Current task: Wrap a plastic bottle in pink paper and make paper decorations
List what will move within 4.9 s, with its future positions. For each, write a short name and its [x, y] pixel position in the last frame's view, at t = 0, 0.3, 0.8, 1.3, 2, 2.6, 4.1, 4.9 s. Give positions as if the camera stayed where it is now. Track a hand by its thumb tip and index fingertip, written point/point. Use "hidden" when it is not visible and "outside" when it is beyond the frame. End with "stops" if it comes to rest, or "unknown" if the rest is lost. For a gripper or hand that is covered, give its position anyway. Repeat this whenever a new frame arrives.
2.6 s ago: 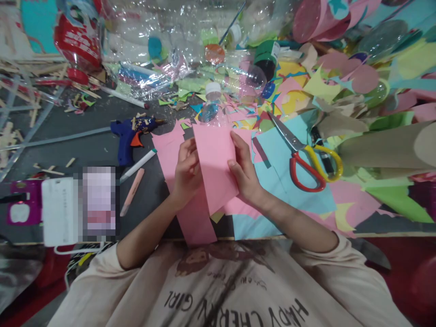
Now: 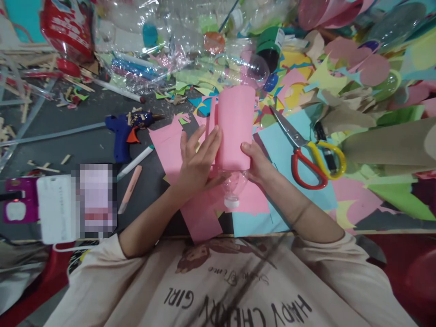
plastic bottle wrapped in pink paper: [235, 136] [237, 136] [238, 136] [240, 135] [240, 134] [242, 131] [246, 125] [246, 126]
blue hot glue gun: [127, 127] [127, 127] [127, 127] [127, 127] [127, 127] [127, 127] [173, 128] [176, 137]
left hand: [234, 182]/[222, 131] [238, 181]/[225, 133] [234, 179]/[224, 132] [233, 180]/[225, 134] [223, 163]/[227, 136] [216, 159]/[226, 148] [175, 146]/[164, 126] [174, 148]/[170, 137]
right hand: [240, 143]/[222, 134] [241, 146]/[223, 139] [243, 144]/[226, 140] [242, 145]/[226, 136] [240, 143]/[227, 138] [243, 138]/[234, 137] [248, 130]/[239, 131] [247, 131]/[237, 133]

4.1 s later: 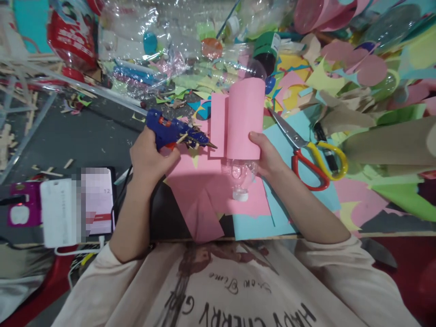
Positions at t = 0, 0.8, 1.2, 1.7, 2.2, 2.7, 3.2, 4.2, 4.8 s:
plastic bottle wrapped in pink paper: [245, 127] [244, 128] [243, 129] [240, 134] [236, 140] [234, 143] [252, 125] [252, 123] [245, 129]
blue hot glue gun: [172, 132] [176, 141] [177, 141] [169, 133] [153, 124] [139, 120] [158, 133] [172, 138] [167, 134]
left hand: [175, 149]/[164, 130] [174, 151]/[169, 140] [173, 150]/[169, 141] [166, 148]/[162, 139] [154, 141]/[150, 130] [148, 139]/[139, 124] [162, 146]/[153, 141] [166, 148]/[161, 141] [160, 145]/[158, 137]
right hand: [246, 132]/[237, 133] [245, 133]/[235, 135] [245, 135]/[235, 137] [238, 143]/[232, 137] [236, 153]/[229, 138] [234, 157]/[227, 144] [249, 133]/[243, 129] [254, 131]/[242, 131] [245, 138]/[235, 132]

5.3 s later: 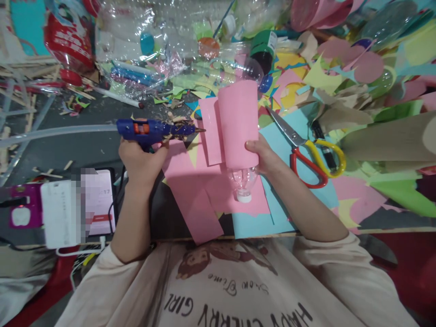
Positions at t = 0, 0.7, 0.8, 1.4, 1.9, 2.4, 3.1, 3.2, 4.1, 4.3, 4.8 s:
blue hot glue gun: [150, 132] [155, 129] [151, 127] [159, 133] [162, 132] [152, 127] [162, 136] [167, 137] [127, 118] [125, 125] [127, 129]
left hand: [162, 143]/[154, 135] [157, 144]/[153, 141] [154, 143]/[150, 138] [161, 144]/[156, 136] [160, 145]/[158, 126] [158, 142]/[149, 132] [164, 149]/[157, 148] [165, 150]/[158, 146] [148, 134]/[123, 117] [142, 140]/[124, 133] [193, 132]/[216, 137]
right hand: [240, 144]/[232, 134] [245, 144]/[232, 137] [244, 148]/[232, 140] [242, 138]/[235, 130] [238, 149]/[230, 137] [237, 140]/[233, 132] [242, 137]/[234, 130] [244, 137]/[236, 131] [248, 140]/[235, 133] stops

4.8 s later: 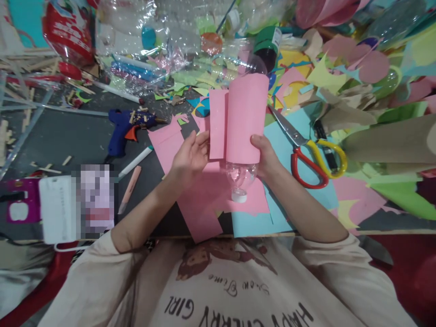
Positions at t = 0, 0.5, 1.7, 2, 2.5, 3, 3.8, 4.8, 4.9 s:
plastic bottle wrapped in pink paper: [245, 127] [240, 131] [232, 143] [225, 149] [227, 146] [246, 127] [235, 129] [226, 120] [243, 109]
blue hot glue gun: [127, 125] [127, 125] [127, 125] [127, 125] [127, 125] [127, 125] [127, 125] [118, 114] [127, 118]
left hand: [194, 130]/[217, 135] [197, 147]/[224, 136] [203, 164]/[217, 133] [192, 160]/[206, 127] [200, 162]/[208, 124] [218, 180]/[237, 159] [168, 121]/[170, 125] [136, 138]/[121, 135] unknown
right hand: [249, 136]/[233, 133] [239, 143]/[230, 136] [226, 157]/[220, 141] [223, 164]/[214, 147] [223, 160]/[217, 148] [253, 131]/[229, 140] [238, 137]/[233, 116] [211, 175]/[212, 146] [227, 158]/[234, 130]

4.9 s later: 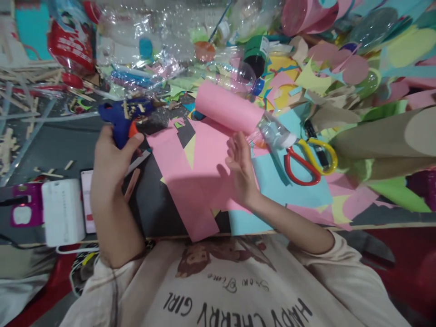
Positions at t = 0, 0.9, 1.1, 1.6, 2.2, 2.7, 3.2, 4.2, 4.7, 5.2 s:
plastic bottle wrapped in pink paper: [235, 112] [245, 113] stops
blue hot glue gun: [127, 123] [225, 158] [226, 156] [226, 155] [217, 161] [119, 124] [126, 124] [129, 127] stops
pink paper strip: [183, 183] [183, 183] [183, 183] [183, 183] [183, 183] [183, 183] [183, 183] [182, 175] [209, 188] [201, 157]
right hand: [222, 159]/[229, 132] [211, 178]/[207, 176] [213, 174]/[210, 176] [213, 175]/[208, 175] [203, 181]/[203, 182] [205, 185]/[197, 181] [204, 183]/[198, 183] [230, 150]/[227, 142] [220, 155]/[211, 150] [221, 155]/[216, 148]

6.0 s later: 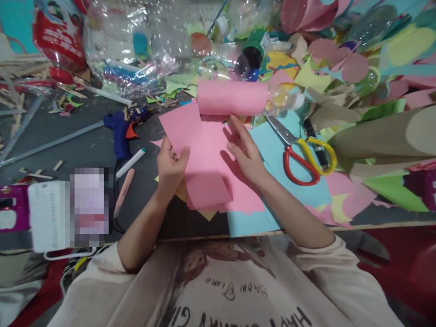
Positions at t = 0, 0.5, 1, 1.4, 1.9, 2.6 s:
pink paper strip: [196, 156] [197, 157] [195, 156] [192, 160] [213, 167] [212, 176]
left hand: [189, 147]/[183, 137] [189, 149]/[182, 142] [186, 142]/[183, 138] [187, 142]/[186, 135] [213, 161]/[213, 157] [208, 160]/[204, 145]
right hand: [229, 143]/[223, 121] [226, 149]/[215, 141] [206, 184]/[194, 179] [196, 207]/[195, 207] [216, 154]/[228, 158] [212, 155]/[218, 161]

